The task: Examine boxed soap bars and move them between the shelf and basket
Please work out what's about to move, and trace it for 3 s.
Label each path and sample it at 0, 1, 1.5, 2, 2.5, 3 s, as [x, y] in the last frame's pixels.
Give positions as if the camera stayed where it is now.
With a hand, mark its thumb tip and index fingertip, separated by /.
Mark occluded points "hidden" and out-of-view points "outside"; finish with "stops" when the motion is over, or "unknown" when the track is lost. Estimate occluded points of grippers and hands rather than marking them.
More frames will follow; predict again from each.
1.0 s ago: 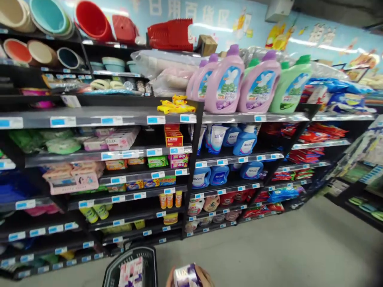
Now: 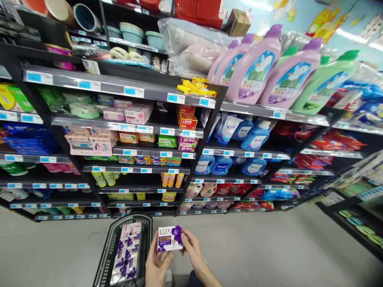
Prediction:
purple and white LUX soap box: [170, 238] [174, 240] [171, 239] [172, 238] [170, 247] [168, 247]
left hand: [169, 251]/[158, 232] [163, 248]/[160, 235] [169, 247]/[159, 235] [177, 250]/[161, 232] [159, 246]/[175, 239] [159, 249]/[173, 240]
right hand: [182, 233]/[176, 229] [186, 236]/[182, 232] [182, 235]/[180, 232] [181, 237]/[182, 234] [196, 232]/[192, 249] [193, 237]/[191, 253]

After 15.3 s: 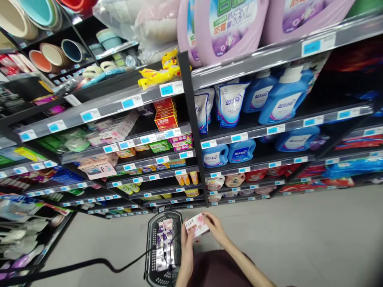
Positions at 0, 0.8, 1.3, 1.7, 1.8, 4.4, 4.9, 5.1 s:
pink and white LUX soap box: [196, 226] [179, 268] [178, 268] [178, 267] [177, 267] [184, 281] [181, 280] [178, 279]
left hand: [189, 228]/[184, 221] [169, 276]/[169, 258] [166, 273]/[169, 259] [167, 272]/[169, 259] [166, 272]/[168, 258] outside outside outside
right hand: [202, 217]/[199, 216] [187, 267]/[187, 256] [186, 266]/[186, 255] [186, 266]/[188, 257] [185, 266]/[188, 259] unknown

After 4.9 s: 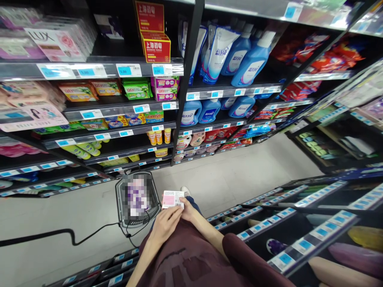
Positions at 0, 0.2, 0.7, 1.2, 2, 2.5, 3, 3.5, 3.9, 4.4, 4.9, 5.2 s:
pink and white LUX soap box: [173, 199] [171, 200] [167, 200] [162, 198] [162, 197] [160, 197] [157, 204] [150, 209] [153, 210] [166, 217] [165, 219] [169, 212]
left hand: [177, 215]/[183, 209] [176, 213]/[180, 206] [168, 208]/[163, 202] [153, 203]/[151, 199] [153, 203]/[151, 198] [166, 206]/[152, 194] [144, 208]/[159, 200] [140, 211]/[161, 205] [142, 213]/[160, 204] [162, 231]/[158, 199] stops

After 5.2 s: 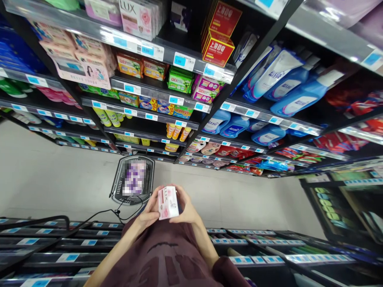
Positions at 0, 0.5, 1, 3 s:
pink and white LUX soap box: [168, 203] [181, 191] [182, 190] [163, 30]
left hand: [159, 214]/[162, 187] [170, 201]/[170, 186] [170, 201]/[170, 186] [144, 184]/[148, 183]
right hand: [171, 223]/[173, 185] [192, 189]/[178, 186] [191, 189]/[175, 186] [168, 40]/[175, 40]

